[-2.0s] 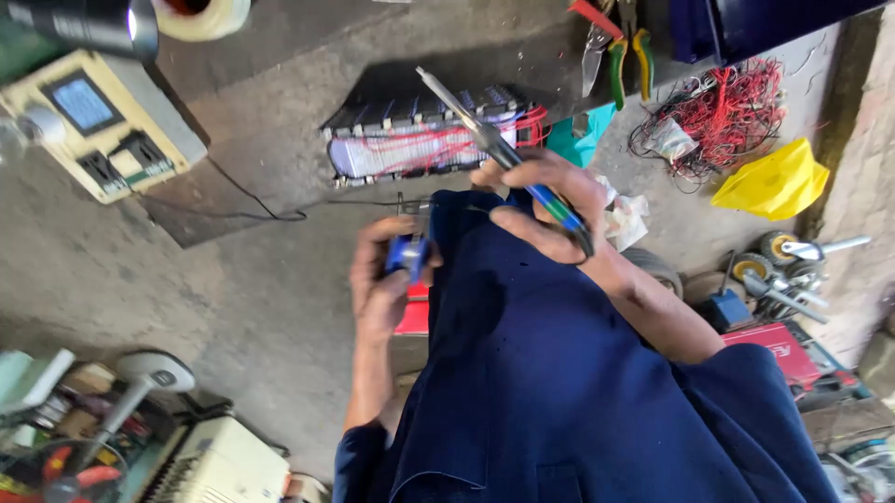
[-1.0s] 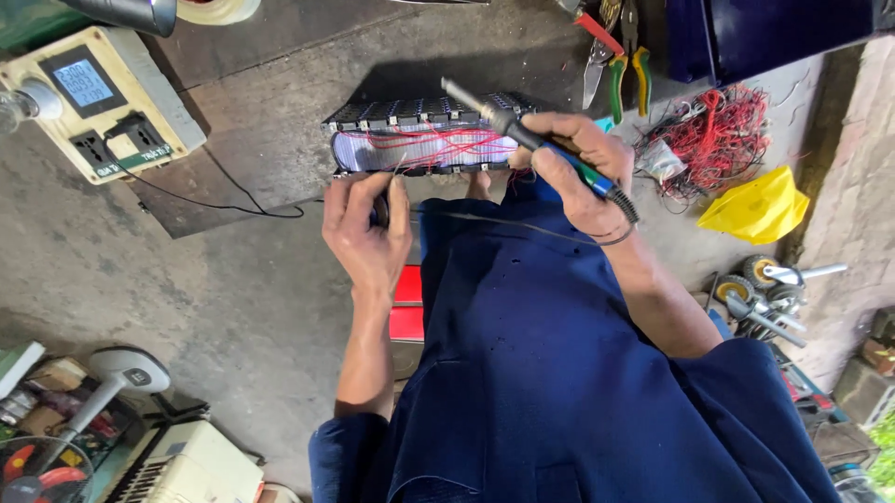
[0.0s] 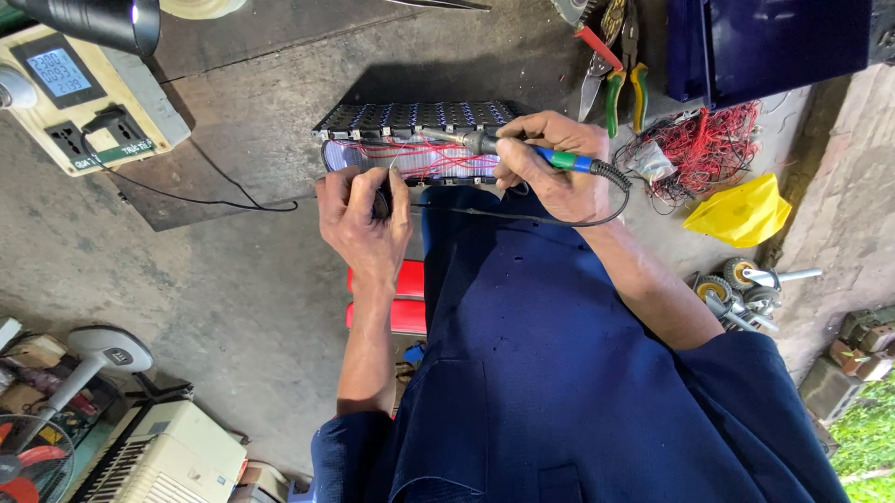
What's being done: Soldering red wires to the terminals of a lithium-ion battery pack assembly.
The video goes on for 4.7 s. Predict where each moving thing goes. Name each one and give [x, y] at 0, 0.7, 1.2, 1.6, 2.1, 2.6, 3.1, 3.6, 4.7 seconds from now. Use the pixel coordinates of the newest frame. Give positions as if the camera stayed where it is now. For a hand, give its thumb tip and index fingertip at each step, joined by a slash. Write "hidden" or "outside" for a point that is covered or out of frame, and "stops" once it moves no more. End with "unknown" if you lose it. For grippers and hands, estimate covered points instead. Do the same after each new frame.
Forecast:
right hand: [490, 167]/[501, 117] [489, 165]/[498, 129] [486, 162]/[494, 135] [486, 161]/[494, 143] [497, 142]/[497, 137] [483, 138]/[497, 140] [493, 140]/[495, 142] [492, 145]/[497, 133] [501, 142]/[506, 135]

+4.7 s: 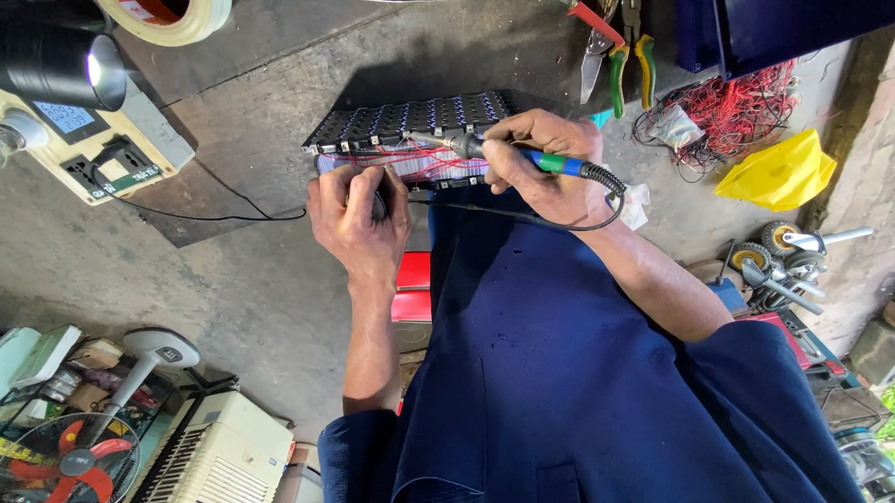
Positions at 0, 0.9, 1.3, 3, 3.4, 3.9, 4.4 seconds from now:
soldering iron with blue and green handle: [506, 152] [524, 155] [500, 156] outside stops
blue solder wire spool: [378, 205] [308, 216] [286, 136] [291, 142] stops
left hand: [380, 168]/[384, 178] [313, 181]/[310, 187] [296, 115]/[265, 127] [269, 206]/[257, 200] [351, 156]/[352, 138] [379, 243]/[377, 235] [403, 214]/[399, 209]
right hand: [485, 147]/[492, 138] [511, 152]/[509, 139] [457, 182]/[468, 160] unknown

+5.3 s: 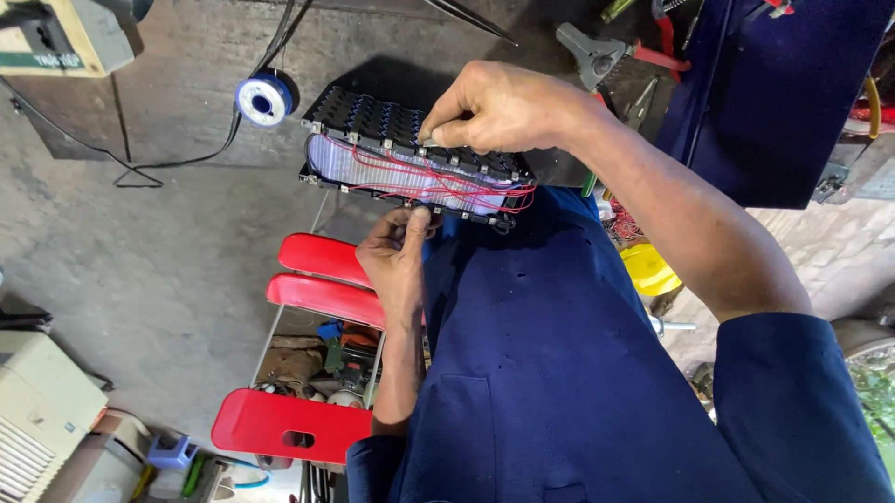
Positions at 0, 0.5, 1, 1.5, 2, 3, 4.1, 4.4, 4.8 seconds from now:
small flat grey block: [432, 140] [433, 145] [427, 150] [429, 151] [428, 161] [426, 182] [417, 202] stops
left hand: [421, 208]/[422, 220] [425, 205]/[422, 220] [423, 205]/[422, 220] [423, 205]/[420, 217] [424, 207]/[421, 217] [417, 213]/[416, 214] [405, 209]/[405, 208] stops
right hand: [439, 136]/[423, 141] [439, 146]/[426, 148] [439, 148]/[425, 142] [435, 149]/[427, 142] [452, 163]/[451, 166] [430, 190]/[433, 171] [422, 206]/[436, 198] stops

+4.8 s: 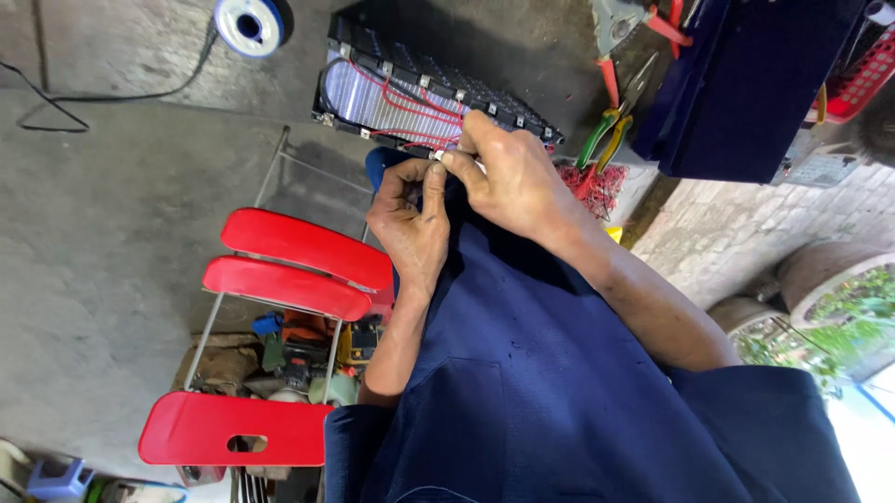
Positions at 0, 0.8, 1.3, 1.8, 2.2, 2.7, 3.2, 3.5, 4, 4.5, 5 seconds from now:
small flat grey block: [442, 155] [440, 155] [414, 154] [406, 148] [405, 146] [405, 150] [402, 153] [383, 141] [371, 133] stops
left hand: [432, 161]/[433, 164] [431, 162]/[432, 166] [398, 161]/[393, 153] [401, 161]/[393, 154] [401, 158]/[393, 152] [401, 158]/[393, 151] [392, 158]/[389, 156] [354, 149]/[364, 149] stops
right hand: [449, 157]/[468, 156] [447, 154]/[470, 156] [422, 163]/[422, 156] [414, 156]/[415, 153] [409, 159]/[421, 161] [410, 158]/[416, 157] [406, 160]/[414, 161] [391, 143]/[403, 149] [378, 133]/[397, 147] [385, 136]/[393, 132] [384, 135]/[400, 138]

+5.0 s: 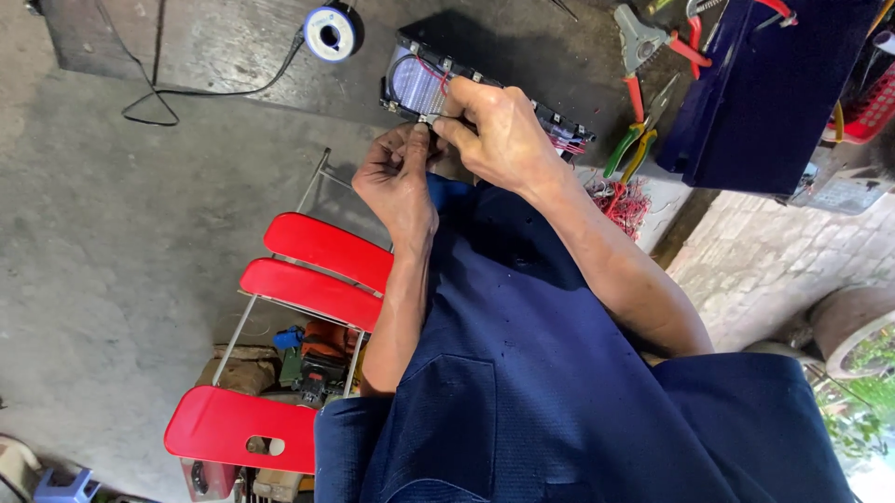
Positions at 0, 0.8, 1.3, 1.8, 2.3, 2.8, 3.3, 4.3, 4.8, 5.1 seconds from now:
small flat grey block: [435, 120] [523, 77] [481, 82] [475, 84] [471, 62] [449, 67] [561, 56] [545, 121] [583, 136] [590, 125]
left hand: [417, 127]/[420, 133] [415, 137]/[411, 136] [444, 73]/[447, 38] [439, 70]/[456, 57] [434, 72]/[450, 58] [420, 63]/[449, 42] [439, 65]/[457, 44] [504, 88]/[492, 70] [507, 95]/[522, 67] [542, 109]/[551, 101]
right hand: [442, 123]/[456, 125] [529, 80]/[515, 70] [494, 84]/[482, 73] [483, 88]/[483, 83] [478, 69]/[474, 49] [460, 72]/[456, 64] [531, 63]/[539, 25] [529, 112]/[548, 115] [555, 138]/[572, 119] [561, 128]/[587, 147]

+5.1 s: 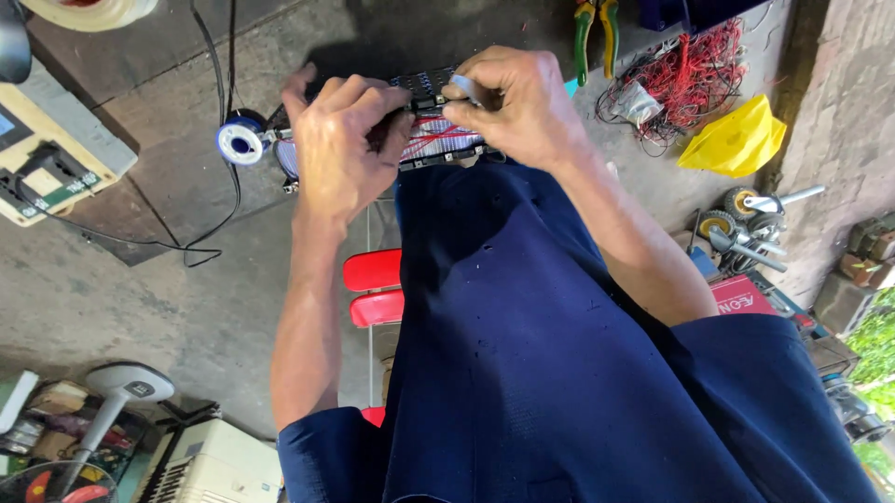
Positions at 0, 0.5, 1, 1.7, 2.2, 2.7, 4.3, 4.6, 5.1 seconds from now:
small flat grey block: [468, 89] [456, 114] [474, 111] [480, 100] [558, 90] [457, 115] hidden hidden hidden
left hand: [405, 113]/[405, 102] [399, 115]/[409, 111] [397, 118]/[400, 114] [396, 120]/[399, 115] [376, 115]/[397, 105] [384, 109]/[406, 107] [499, 192]/[494, 186] [486, 191]/[483, 183] [489, 205]/[484, 198]
right hand: [443, 110]/[479, 113] [451, 107]/[449, 91] [466, 105]/[456, 73] [456, 107]/[464, 83] [529, 94]/[531, 72] [432, 114]/[443, 93] outside [577, 102]/[571, 84] [514, 109]/[510, 113]

